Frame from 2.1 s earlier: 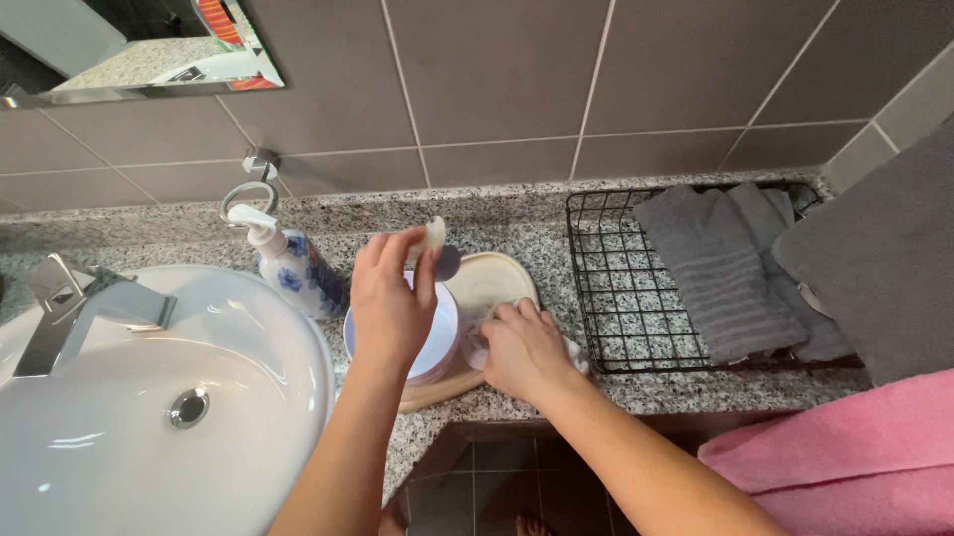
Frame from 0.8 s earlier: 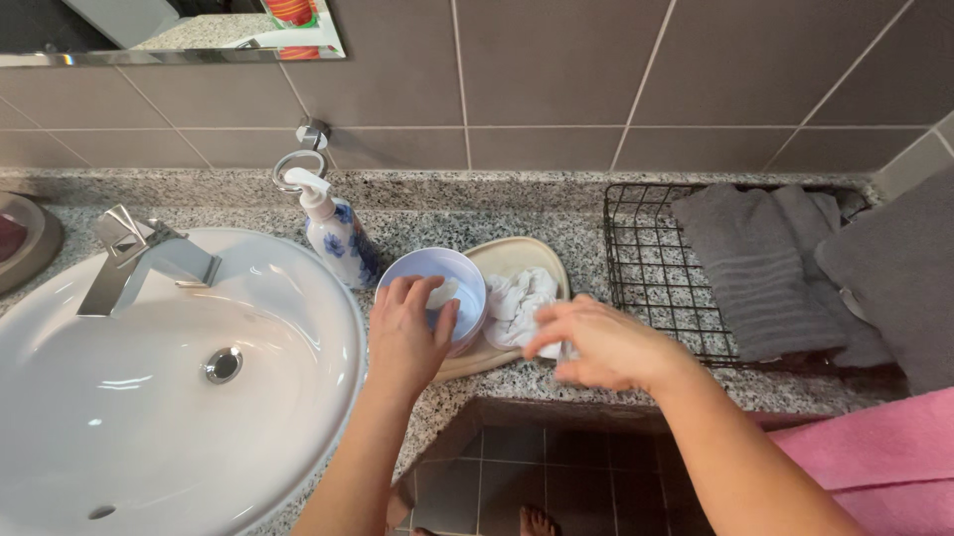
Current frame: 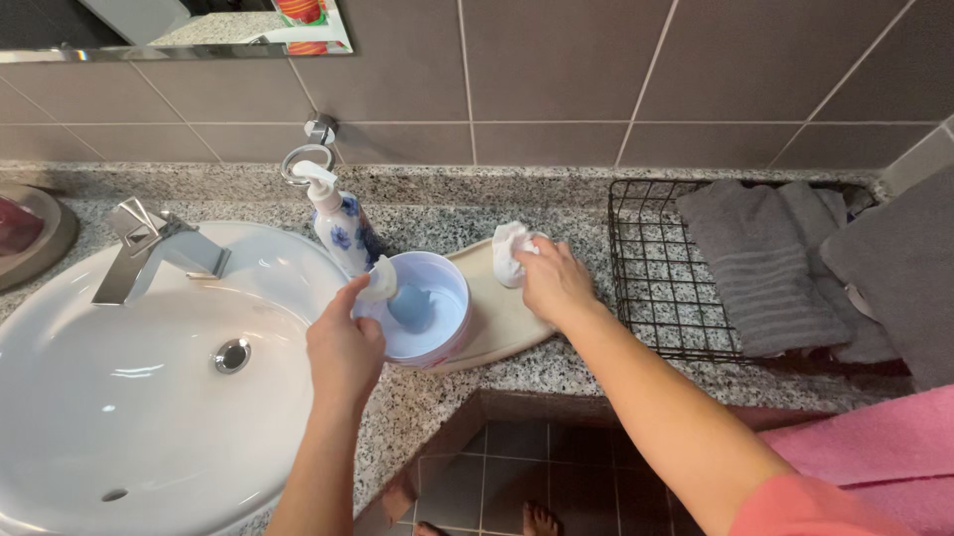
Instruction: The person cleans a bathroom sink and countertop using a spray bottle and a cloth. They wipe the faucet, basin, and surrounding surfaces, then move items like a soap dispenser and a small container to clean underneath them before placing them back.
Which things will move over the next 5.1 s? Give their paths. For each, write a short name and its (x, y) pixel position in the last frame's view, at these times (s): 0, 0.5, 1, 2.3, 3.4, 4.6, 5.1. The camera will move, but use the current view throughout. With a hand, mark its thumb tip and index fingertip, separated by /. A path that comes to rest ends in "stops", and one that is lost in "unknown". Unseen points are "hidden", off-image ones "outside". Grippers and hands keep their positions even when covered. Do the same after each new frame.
white cleaning cloth: (511, 253) (438, 353) (516, 300) (554, 302) (555, 166) (285, 141) (362, 148)
light blue plastic bowl: (417, 308) (381, 294) (403, 280) (449, 283) (444, 296) (441, 308) (450, 297)
blue U-shaped toothbrush: (398, 296) (360, 283) (383, 268) (428, 273) (428, 285) stops
beige ceramic tray: (480, 308) (480, 308) (480, 308) (480, 308) (479, 308) (450, 343) (472, 334)
left hand: (362, 321)/(364, 276) (318, 311)/(320, 265) (340, 297)/(342, 249) (395, 287)/(392, 246) (393, 302)/(387, 288) (397, 281)/(390, 276) (398, 279)/(390, 292)
right hand: (535, 293)/(515, 266) (470, 351)/(445, 346) (419, 319)/(417, 274) (567, 334)/(558, 311) (565, 184)/(557, 162) (312, 164)/(277, 134) (383, 144)/(367, 126)

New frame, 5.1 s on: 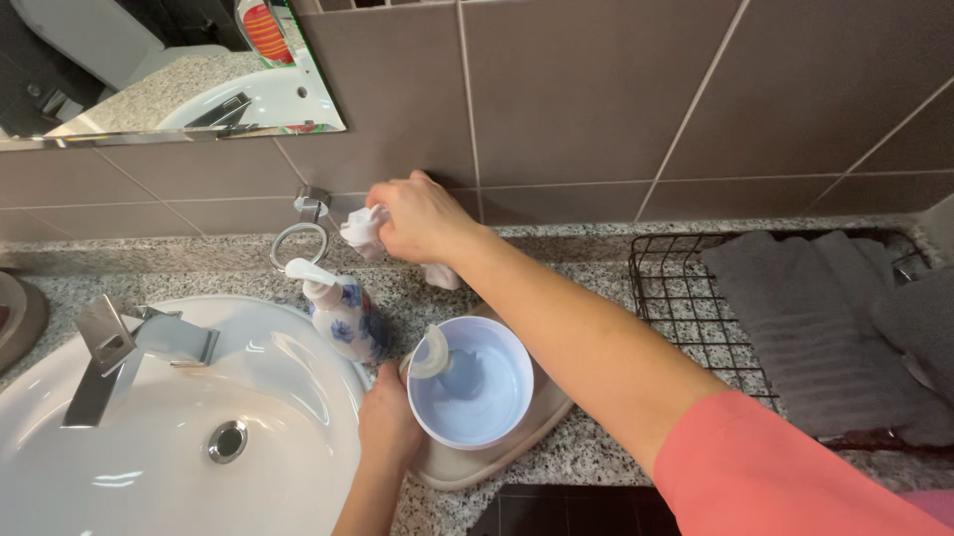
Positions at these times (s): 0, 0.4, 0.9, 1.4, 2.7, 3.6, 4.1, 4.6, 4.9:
white cleaning cloth: (365, 231) (429, 266) (419, 308) (521, 283) (475, 492) (544, 455) (523, 395) (496, 444) (490, 444)
light blue plastic bowl: (470, 383) (468, 408) (394, 483) (380, 483) (488, 333) (513, 320) (529, 308) (580, 305) (580, 305)
blue U-shaped toothbrush: (447, 366) (444, 391) (369, 464) (356, 468) (471, 320) (501, 302) (516, 291) (580, 302) (580, 302)
beige ceramic tray: (499, 432) (506, 422) (460, 468) (449, 470) (530, 359) (538, 353) (546, 343) (527, 368) (527, 368)
left hand: (411, 364)/(402, 374) (398, 391)/(393, 388) (335, 473)/(329, 461) (332, 483)/(325, 459) (433, 329)/(430, 325) (462, 292)/(459, 291) (470, 284)/(464, 275) (398, 307)/(396, 291) (348, 333)/(287, 344)
right hand: (389, 227)/(370, 207) (446, 260)/(424, 243) (432, 327)/(403, 291) (517, 310)/(520, 305) (509, 512)/(489, 468) (564, 446)/(580, 400) (539, 368)/(553, 355) (504, 421)/(514, 395) (503, 424)/(508, 409)

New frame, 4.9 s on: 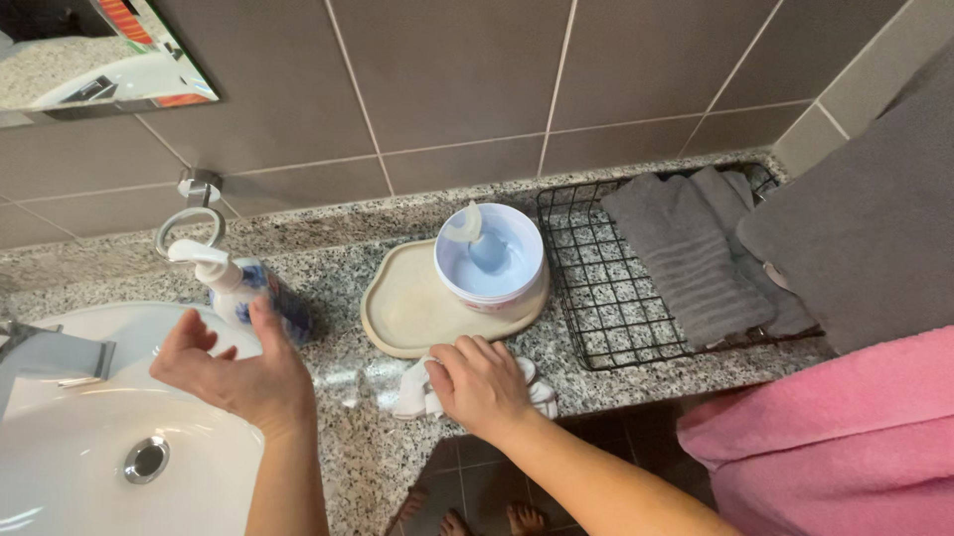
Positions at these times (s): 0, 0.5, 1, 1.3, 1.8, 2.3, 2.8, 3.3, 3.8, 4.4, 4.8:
white cleaning cloth: (420, 389) (418, 399) (453, 400) (419, 369) (260, 288) (182, 218) (191, 192) (187, 185) (226, 249) (258, 287) (329, 286)
blue and white floral soap dispenser: (250, 296) (285, 303) (413, 289) (400, 293) stops
left hand: (261, 302)/(194, 319) (309, 311)/(262, 299) (430, 317)/(397, 258) (359, 322)/(317, 291) (235, 277)/(221, 261) (219, 212)/(124, 194) (211, 234)/(212, 196) (238, 216)/(188, 179) (241, 266)/(231, 237) (254, 273)/(212, 271) (352, 314)/(345, 279)
right hand: (430, 368)/(434, 355) (420, 441)/(413, 382) (359, 413)/(359, 395) (333, 349)/(333, 326) (279, 353)/(288, 290) (298, 400)/(295, 345) (302, 408)/(299, 353) (305, 408)/(302, 354) (307, 412)/(305, 357) (309, 405)/(307, 358) (328, 389)/(320, 380)

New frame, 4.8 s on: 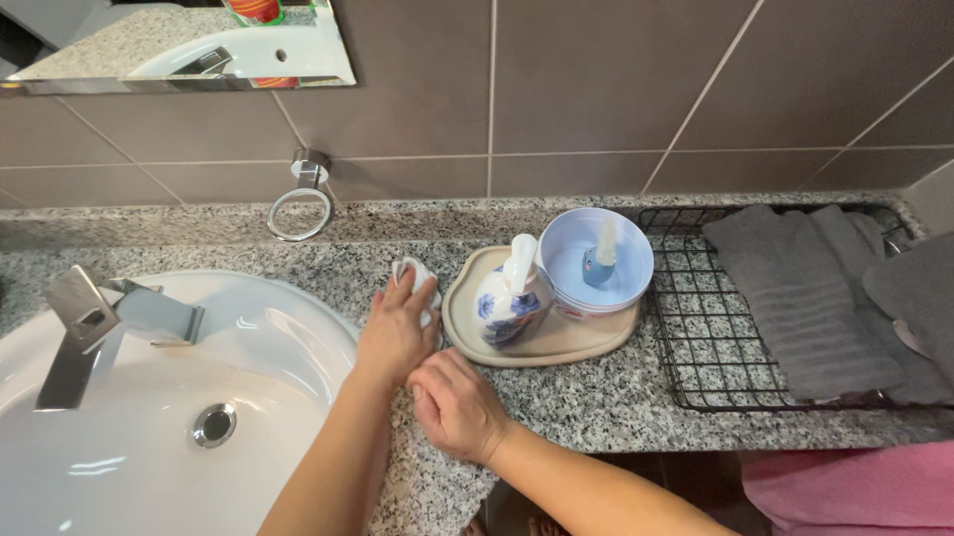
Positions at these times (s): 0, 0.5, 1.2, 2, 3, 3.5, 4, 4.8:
white cleaning cloth: (414, 283) (415, 349) (394, 509) outside outside outside outside outside
left hand: (434, 314)/(430, 278) (450, 403)/(427, 345) outside outside outside outside outside outside
right hand: (420, 393)/(414, 383) (430, 393)/(423, 362) (425, 496)/(417, 490) outside outside outside outside outside

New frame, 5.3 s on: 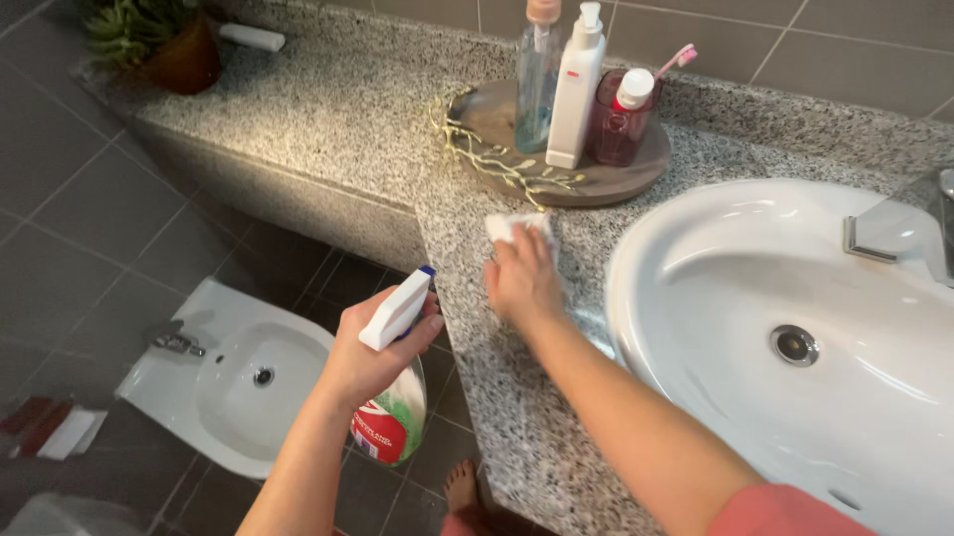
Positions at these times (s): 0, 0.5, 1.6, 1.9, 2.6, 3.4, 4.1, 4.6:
white cleaning cloth: (516, 231) (565, 225) (578, 184) (563, 177) (483, 157) (541, 159) (538, 14) (514, 34)
spray bottle of green cleaner: (388, 384) (359, 270) (335, 201) (343, 191) (340, 186) (396, 167) (404, 90) (423, 76)
wooden tray with gold leaf trim: (552, 153) (552, 153) (470, 159) (454, 151) (378, 128) (324, 96) stops
clear bottle with pink pump: (537, 82) (537, 82) (467, 90) (449, 82) (358, 50) (314, 9) stops
white pump bottle: (575, 94) (575, 94) (498, 115) (480, 110) (392, 76) (353, 45) stops
dark red translucent cup: (620, 127) (620, 127) (541, 145) (523, 139) (430, 104) (397, 64) stops
pink toothbrush: (672, 64) (672, 64) (580, 93) (562, 88) (458, 58) (418, 29) stops
left hand: (440, 324)/(433, 309) (413, 229)/(406, 214) (386, 175)/(408, 149) (391, 168)/(414, 143) (388, 173)/(408, 162) (459, 116)/(465, 124) (456, 39)/(460, 45) (464, 23)/(468, 24)
right hand: (491, 265)/(500, 243) (560, 242)/(562, 236) (558, 184)/(594, 167) (540, 182)/(578, 166) (462, 184)/(481, 154) (527, 188)/(539, 171) (525, 33)/(532, 18) (505, 54)/(498, 37)

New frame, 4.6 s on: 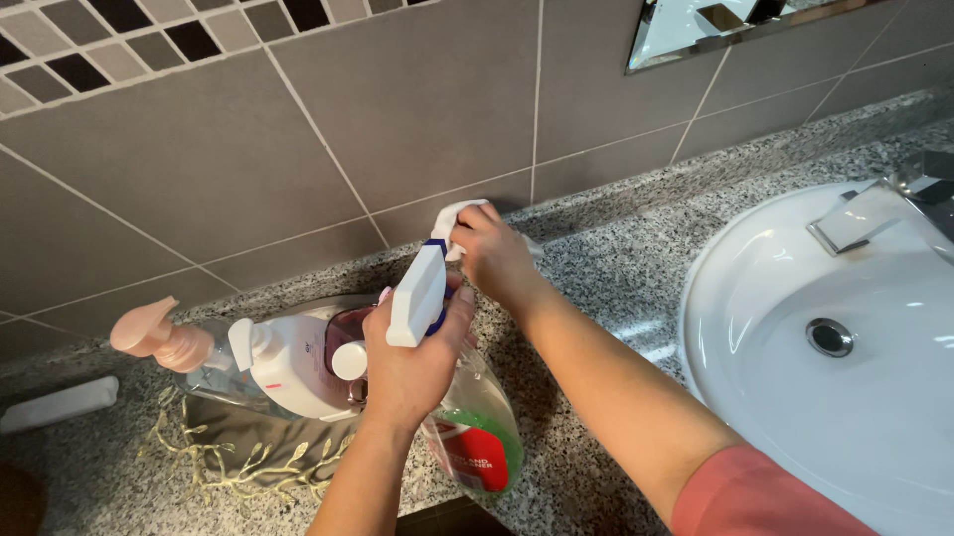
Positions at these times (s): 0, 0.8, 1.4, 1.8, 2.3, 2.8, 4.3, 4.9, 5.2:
white cleaning cloth: (459, 220) (537, 200) (726, 146) (481, 115) (376, 174) (608, 179) (486, 291) (533, 296) (521, 342)
spray bottle of green cleaner: (458, 395) (480, 393) (498, 388) (453, 376) (426, 413) (454, 425) (482, 494) outside outside
left hand: (468, 297)/(462, 285) (511, 297)/(499, 284) (521, 289)/(508, 276) (452, 277)/(443, 255) (429, 309)/(417, 289) (465, 327)/(454, 307) (518, 424)/(499, 405) (402, 485)/(380, 460) (263, 492)/(235, 478)
right hand: (460, 246)/(442, 233) (542, 212)/(539, 210) (690, 143)/(746, 129) (438, 169)/(456, 115) (392, 248)/(378, 195) (559, 203)/(619, 161) (487, 329)/(483, 313) (520, 327)/(526, 303) (518, 368)/(513, 341)

